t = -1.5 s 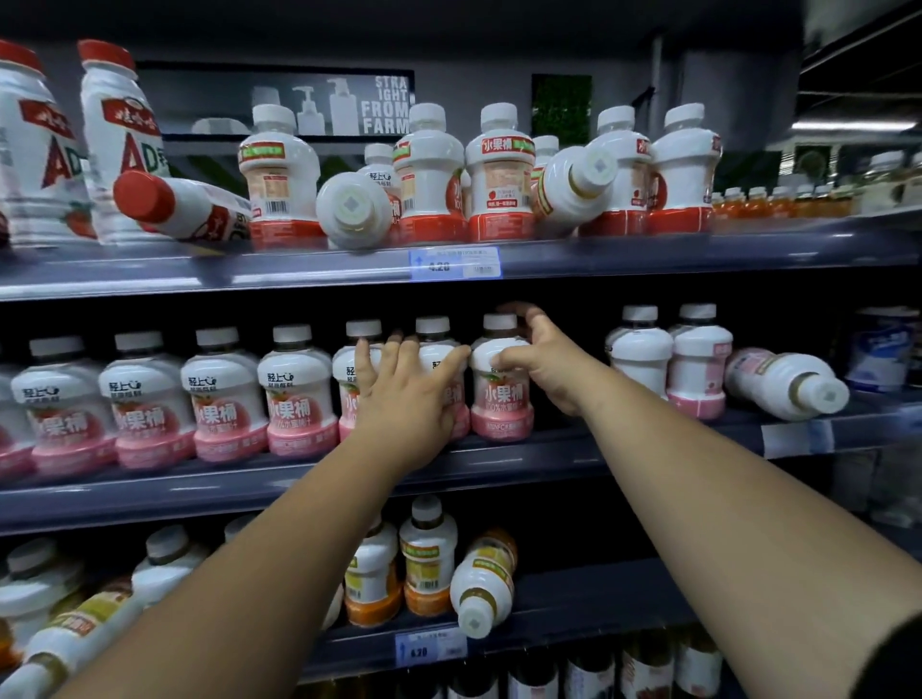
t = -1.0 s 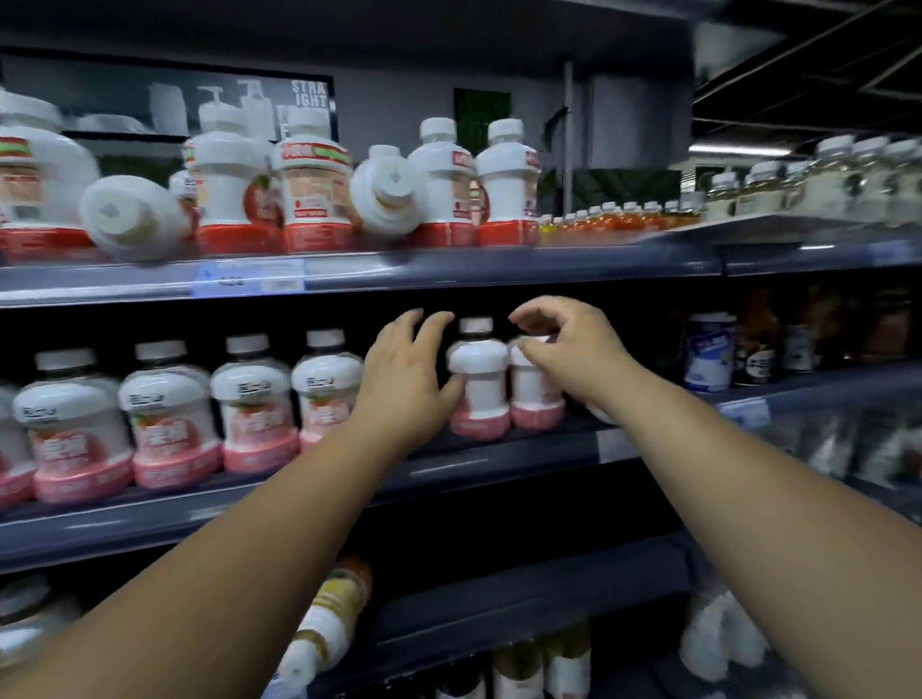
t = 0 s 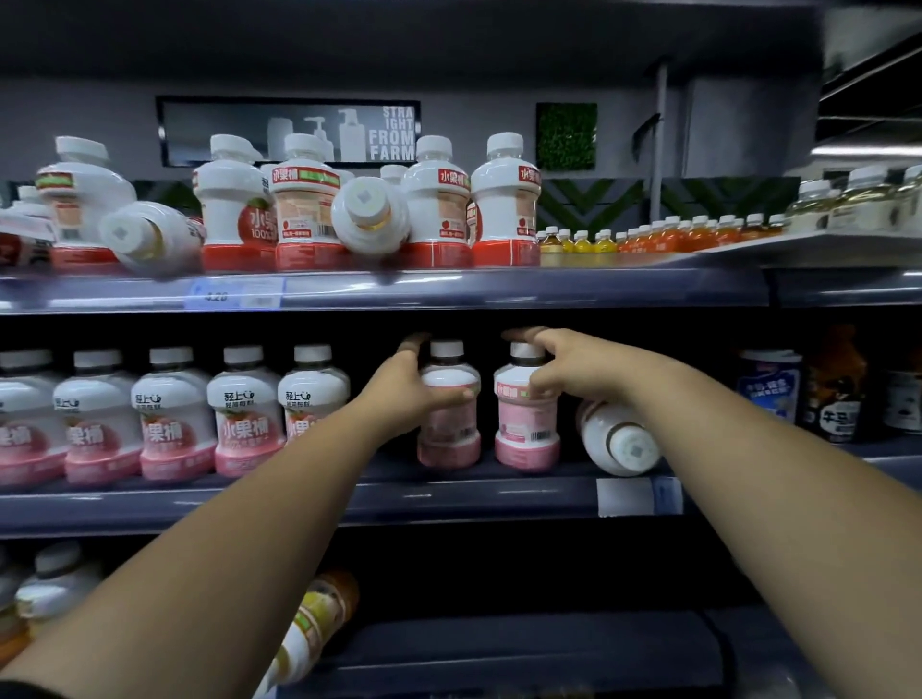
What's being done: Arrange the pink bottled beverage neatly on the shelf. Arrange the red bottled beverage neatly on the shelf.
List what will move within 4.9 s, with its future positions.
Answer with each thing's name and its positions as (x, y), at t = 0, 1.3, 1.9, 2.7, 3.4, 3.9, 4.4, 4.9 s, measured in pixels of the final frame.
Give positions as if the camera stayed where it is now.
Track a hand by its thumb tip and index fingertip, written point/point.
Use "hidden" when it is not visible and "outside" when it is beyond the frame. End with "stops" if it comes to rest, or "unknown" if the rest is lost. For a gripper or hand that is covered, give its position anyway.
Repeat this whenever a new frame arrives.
white and pink juice bottle: (448, 405) (427, 409) (385, 410) stops
white and pink juice bottle: (527, 405) (497, 407) (456, 409) stops
white and pink juice bottle: (617, 435) (617, 435) (617, 435) (615, 436) (555, 402) (518, 407) stops
left hand: (478, 397)/(430, 338) (439, 404)/(433, 339) (381, 410)/(398, 336) (505, 424)/(517, 352) (470, 411)/(473, 340) (470, 406)/(473, 337) (469, 406)/(471, 338) (501, 328)/(504, 272)
right hand: (523, 392)/(503, 339) (490, 404)/(486, 336) (441, 399)/(445, 348) (587, 470)/(561, 412) (542, 373)/(544, 327) (504, 395)/(512, 337) (501, 391)/(513, 331) (515, 304)/(518, 240)

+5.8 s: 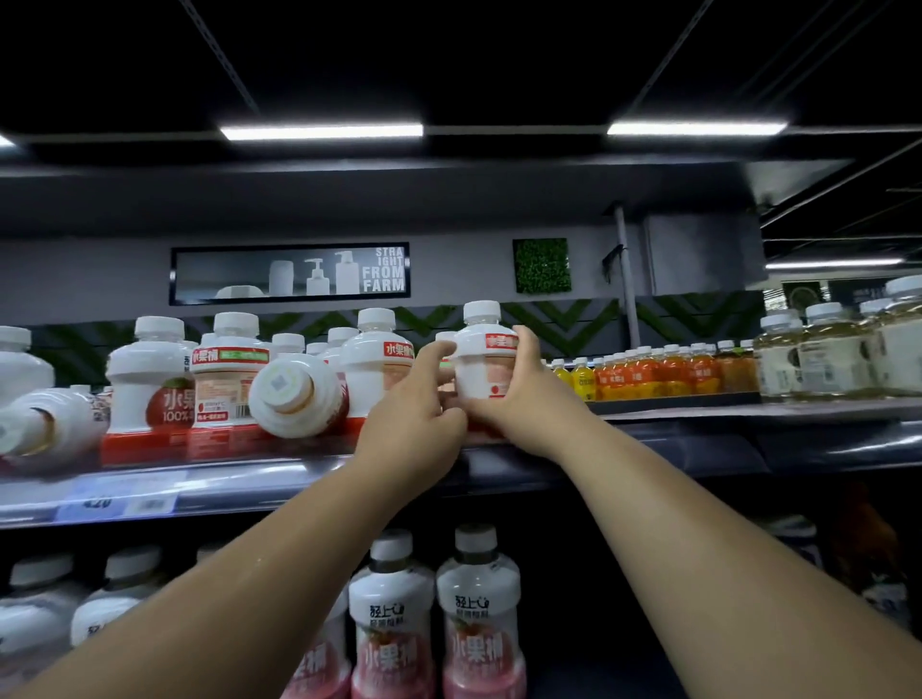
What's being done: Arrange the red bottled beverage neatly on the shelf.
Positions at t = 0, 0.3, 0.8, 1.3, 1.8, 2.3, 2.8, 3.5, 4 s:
white and red juice bottle: (484, 368) (480, 370) (448, 372) (448, 371) (458, 372) (460, 371) (467, 371) (472, 370) (449, 337)
white and red juice bottle: (377, 370) (377, 370) (377, 370) (385, 377) (391, 378) (389, 377) (397, 376) (399, 375) (398, 390)
white and red juice bottle: (297, 395) (297, 395) (297, 395) (297, 395) (297, 395) (297, 395) (297, 395) (297, 395) (285, 415)
left hand: (455, 414)/(461, 345) (428, 407)/(448, 356) (356, 357)/(366, 306) (395, 381)/(392, 314) (415, 367)/(388, 324) (418, 357)/(389, 325) (417, 359)/(399, 344) (414, 357)/(401, 356) (258, 357)/(272, 308)
right hand: (443, 399)/(513, 323) (463, 401)/(522, 308) (420, 406)/(482, 307) (414, 410)/(474, 300) (424, 400)/(500, 307) (429, 397)/(501, 310) (449, 392)/(509, 311) (443, 384)/(510, 307) (272, 453)/(297, 378)

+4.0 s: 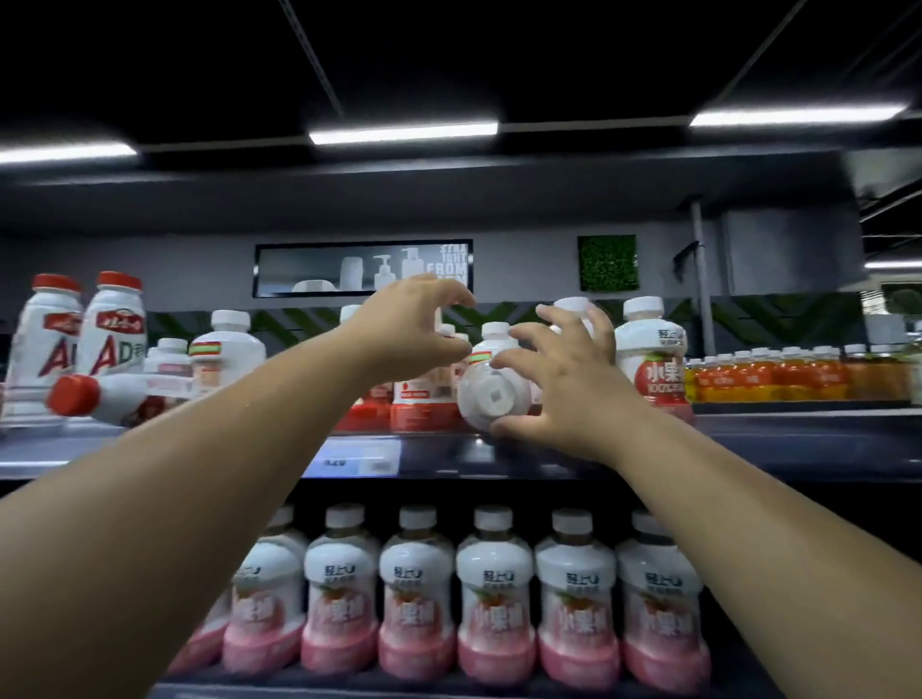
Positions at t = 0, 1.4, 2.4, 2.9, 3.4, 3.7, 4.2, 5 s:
white and red juice bottle: (496, 395) (496, 365) stops
white and red juice bottle: (279, 396) (279, 396) (279, 396) (279, 396) (279, 396) (272, 400) (269, 367) (293, 370)
left hand: (471, 342)/(476, 299) (387, 315)/(374, 271) (372, 355)/(358, 305) (373, 360)/(357, 302) (368, 355)/(357, 301) (310, 430)/(337, 328) (294, 332)/(290, 299) (308, 347)/(311, 309)
right hand: (489, 427)/(491, 363) (416, 298)/(427, 286) (400, 309)/(427, 315) (405, 311)/(405, 306) (389, 332)/(398, 289) (346, 347)/(346, 290) (321, 361)/(336, 305) (321, 363)/(340, 302)

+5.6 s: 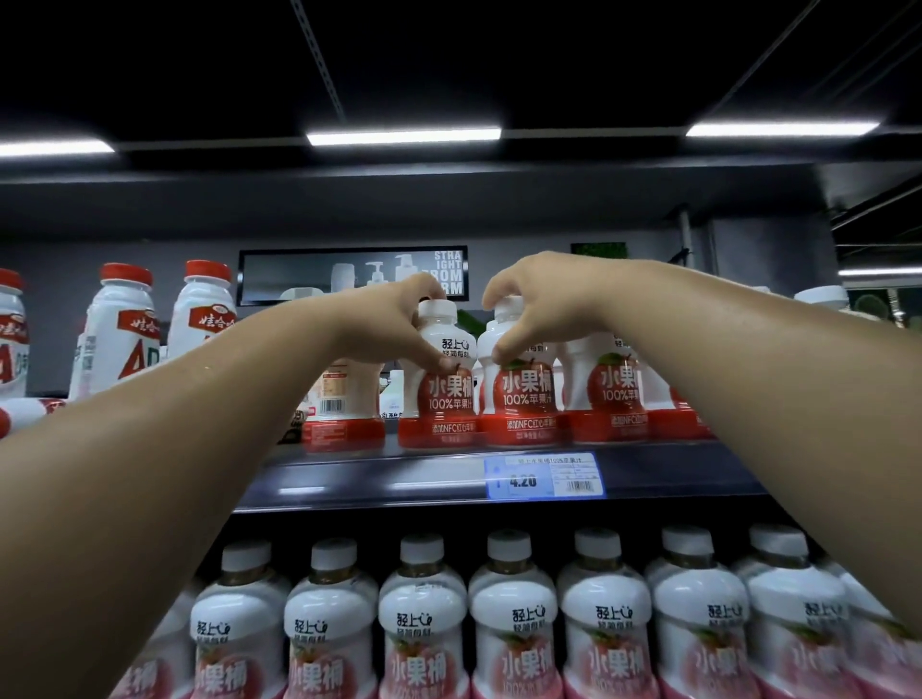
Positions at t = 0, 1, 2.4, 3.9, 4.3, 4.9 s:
white and red juice bottle: (344, 380) (344, 380) (365, 377) (353, 378) stops
white AD calcium milk bottle with red cap: (233, 411) (233, 411) (268, 358) (273, 353) (270, 350) (280, 352)
left hand: (450, 370)/(448, 308) (303, 394)/(313, 329) (297, 333)/(301, 267) (292, 406)/(283, 337) (290, 407)/(284, 341) (381, 372)/(349, 323)
right hand: (489, 356)/(481, 305) (330, 353)/(332, 282) (304, 357)/(352, 307) (314, 365)/(325, 304) (351, 365)/(370, 276) (465, 410)/(497, 321)

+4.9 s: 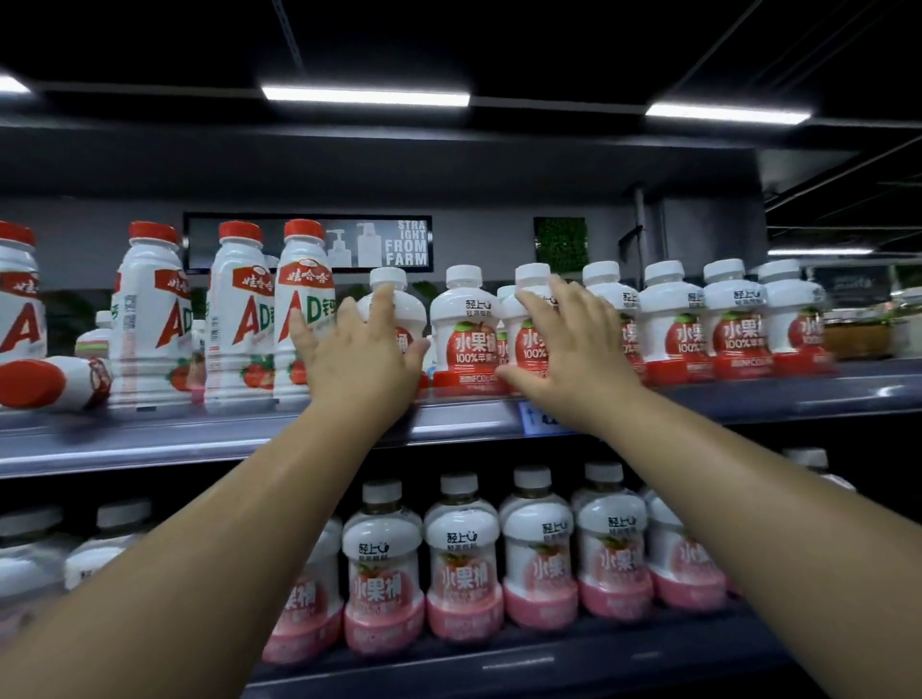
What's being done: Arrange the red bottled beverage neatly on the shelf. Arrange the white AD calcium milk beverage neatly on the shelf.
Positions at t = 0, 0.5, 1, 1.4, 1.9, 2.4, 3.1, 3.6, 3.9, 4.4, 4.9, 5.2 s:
white and red juice bottle: (791, 319) (791, 319) (791, 319) (791, 319) (801, 319) (808, 319) (854, 318) hidden hidden hidden hidden hidden
left hand: (420, 330)/(386, 285) (509, 358)/(484, 288) (680, 379)/(658, 308) (737, 390)/(700, 325) (753, 384)/(727, 323) (754, 382)/(725, 321) (633, 403)/(607, 340) (351, 412)/(331, 342) (249, 399)/(246, 334) (267, 372)/(210, 293) (265, 370)/(203, 302) (270, 365)/(204, 303)
right hand: (498, 362)/(523, 285) (567, 385)/(577, 306) (703, 383)/(716, 310) (765, 384)/(752, 313) (784, 335)/(817, 277) (785, 331)/(820, 274) (652, 402)/(640, 328) (368, 424)/(378, 345) (275, 391)/(287, 318) (284, 366)/(314, 279) (274, 368)/(321, 276) (275, 357)/(322, 275)

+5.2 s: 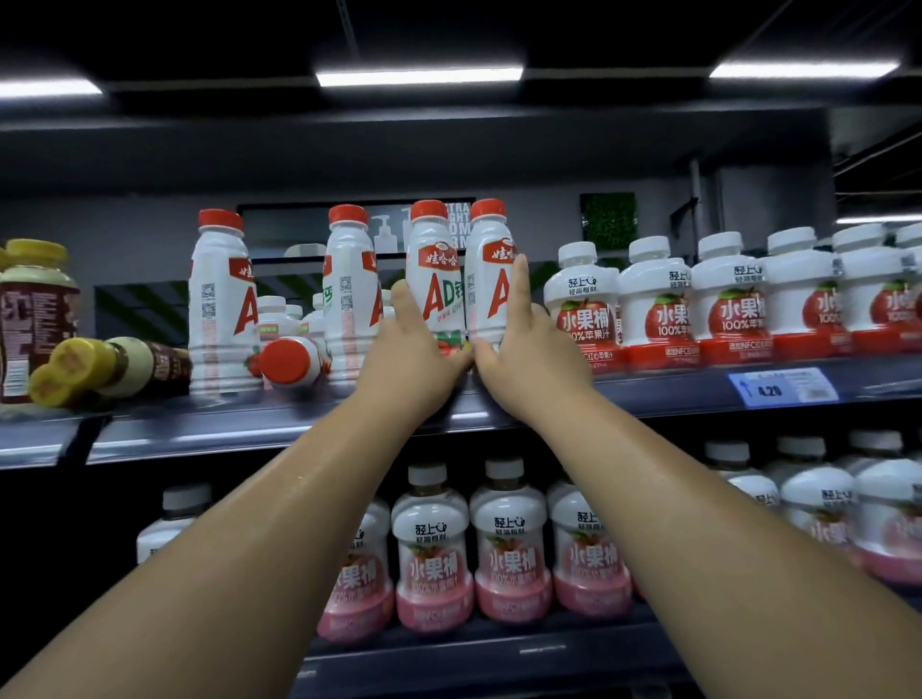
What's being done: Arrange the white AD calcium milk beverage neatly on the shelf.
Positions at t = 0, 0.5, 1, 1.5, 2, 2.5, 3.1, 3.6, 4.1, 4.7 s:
white AD calcium milk bottle with red cap: (491, 288) (502, 286) (498, 287) (509, 282) (506, 285) (494, 288) stops
white AD calcium milk bottle with red cap: (292, 360) (292, 360) (292, 360) (292, 360) (292, 360) (285, 359) (281, 324) (286, 293) (306, 296) (300, 296)
left hand: (480, 341)/(409, 283) (468, 346)/(419, 309) (469, 352)/(421, 272) (470, 350)/(426, 270) (440, 381)/(420, 305) (282, 391)/(284, 331) (281, 328)/(281, 292) (261, 180)/(240, 165) (325, 299)/(280, 226) (314, 340)/(268, 266)
right hand: (479, 334)/(527, 251) (487, 332)/(539, 265) (497, 336)/(538, 267) (490, 337)/(539, 259) (486, 337)/(535, 267) (344, 350)/(360, 283) (329, 351)/(391, 266) (321, 353)/(381, 267) (323, 347)/(383, 268) (325, 341)/(391, 272)

